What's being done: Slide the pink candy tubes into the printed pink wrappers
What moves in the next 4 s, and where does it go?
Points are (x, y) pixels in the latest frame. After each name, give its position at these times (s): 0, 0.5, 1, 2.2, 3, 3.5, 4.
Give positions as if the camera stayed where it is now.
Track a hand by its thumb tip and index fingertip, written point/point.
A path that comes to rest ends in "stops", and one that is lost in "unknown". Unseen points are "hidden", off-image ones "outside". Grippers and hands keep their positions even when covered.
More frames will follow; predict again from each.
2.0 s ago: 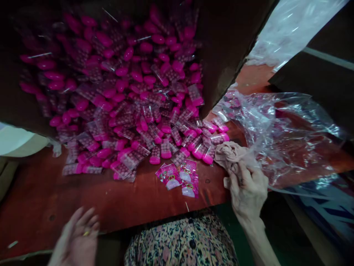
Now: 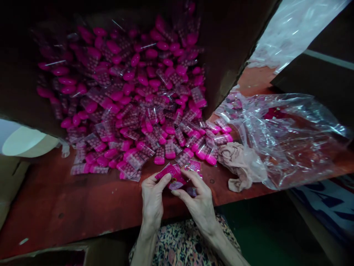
printed pink wrapper: (171, 176) (173, 173) (177, 172) (159, 173) (124, 183) (131, 171) (140, 169)
pink-capped candy tube: (127, 169) (127, 169) (127, 169) (127, 169) (132, 169) (158, 175) (161, 175)
left hand: (171, 174)/(170, 172) (174, 176)/(172, 166) (171, 176)/(165, 164) (158, 167)/(155, 167) (118, 174)/(118, 173) (124, 164)/(128, 163) (132, 161)/(135, 162)
right hand: (174, 187)/(179, 172) (182, 178)/(178, 174) (189, 173)/(185, 172) (166, 174)/(163, 178) (133, 166)/(134, 157) (166, 176)/(161, 188) (167, 179)/(165, 191)

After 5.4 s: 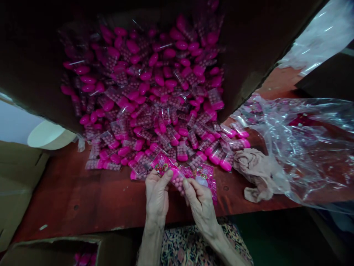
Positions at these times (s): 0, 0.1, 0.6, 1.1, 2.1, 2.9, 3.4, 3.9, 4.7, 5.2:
printed pink wrapper: (164, 166) (163, 166) (178, 168) (175, 172) hidden hidden hidden hidden hidden hidden
left hand: (174, 169)/(168, 165) (174, 170)/(171, 165) (188, 177)/(186, 173) (182, 178)/(186, 180) (74, 235)/(83, 229) (175, 182)/(174, 179) (181, 177)/(176, 177) (178, 174)/(173, 174) (174, 170)/(173, 167) (170, 168)/(169, 168)
right hand: (184, 181)/(182, 192) (185, 181)/(182, 193) (189, 181)/(183, 188) (180, 187)/(181, 195) (208, 178)/(206, 175) (184, 187)/(179, 187) (187, 182)/(184, 191) (192, 182)/(183, 180) (230, 169)/(218, 156) (227, 163)/(223, 161)

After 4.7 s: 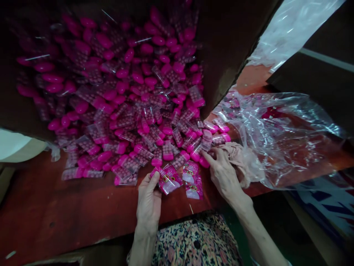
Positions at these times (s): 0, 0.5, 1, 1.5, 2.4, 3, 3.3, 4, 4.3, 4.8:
printed pink wrapper: (166, 180) (163, 178) (162, 175) (165, 172) (168, 171) (169, 172) (168, 172) (160, 170) (160, 170) (154, 172)
pink-capped candy tube: (206, 159) (209, 157) (177, 187) (174, 191) (175, 190) (175, 189) (174, 188) (167, 188) (167, 186) (163, 187)
left hand: (159, 171)/(158, 168) (154, 170)/(153, 169) (152, 166)/(154, 164) (158, 167)/(158, 166) (177, 179)/(177, 174) (176, 179)/(180, 174) (174, 178)/(178, 174) (165, 177)/(170, 179) (163, 177)/(167, 181) (154, 181)/(165, 183)
right hand: (213, 163)/(201, 152) (210, 158)/(206, 156) (184, 189)/(177, 183) (179, 191)/(173, 189) (182, 187)/(174, 187) (182, 187)/(171, 183) (182, 192)/(176, 178) (174, 192)/(168, 193) (174, 191)/(168, 189) (171, 190)/(165, 191)

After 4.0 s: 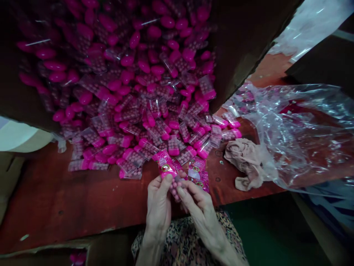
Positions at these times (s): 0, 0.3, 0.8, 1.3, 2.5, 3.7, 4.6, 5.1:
printed pink wrapper: hidden hidden (176, 169) (176, 169) (174, 174) (172, 179) (172, 178) (166, 180)
left hand: (171, 173)/(176, 175) (169, 173)/(173, 177) (160, 176)/(171, 179) (169, 177)/(174, 185) (63, 245)/(83, 227) (164, 180)/(167, 171) (171, 175)/(168, 172) (165, 174)/(161, 176)
right hand: (180, 188)/(174, 189) (180, 188)/(174, 185) (177, 186)/(171, 186) (173, 188)/(173, 188) (185, 178)/(183, 174) (175, 182)/(174, 181) (173, 183)/(174, 185) (171, 183)/(167, 182)

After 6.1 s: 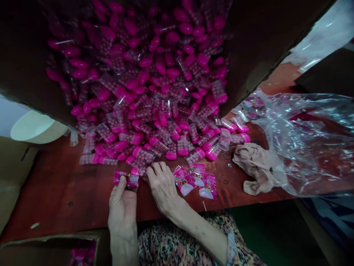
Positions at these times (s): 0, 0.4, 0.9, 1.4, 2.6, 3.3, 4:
printed pink wrapper: (126, 180) (138, 175) (147, 169) (153, 166) (161, 161) (166, 156) (168, 160)
pink-capped candy tube: (143, 173) (163, 179) (170, 182) (173, 179) (175, 179) (178, 178) (178, 178)
left hand: (125, 175)/(124, 171) (134, 170)/(134, 169) (143, 165)/(144, 166) (151, 164)/(152, 164) (163, 161)/(168, 160) (172, 166)/(181, 164) (172, 166)/(179, 167)
right hand: (151, 176)/(147, 176) (171, 180)/(169, 186) (178, 184)/(174, 189) (180, 180)/(177, 188) (182, 183)/(178, 186) (185, 182)/(180, 184) (185, 181)/(180, 181)

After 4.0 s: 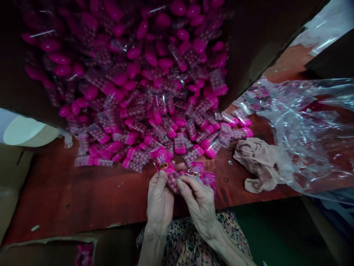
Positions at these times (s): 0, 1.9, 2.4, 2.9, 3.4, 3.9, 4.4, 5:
beige cloth rag: (256, 160) (256, 160) (260, 155) (268, 163) (259, 162) stops
printed pink wrapper: hidden (184, 183) (184, 183) (184, 183) (178, 175) (179, 177) (185, 176) (183, 177)
left hand: (165, 168)/(174, 168) (105, 213)/(114, 206) unknown
right hand: (181, 182)/(175, 182) (237, 171)/(246, 161) (274, 170)/(264, 172) (252, 176)/(276, 164) (185, 181)/(181, 179) (191, 179)/(185, 175) (192, 180)/(193, 176) (193, 175)/(193, 189)

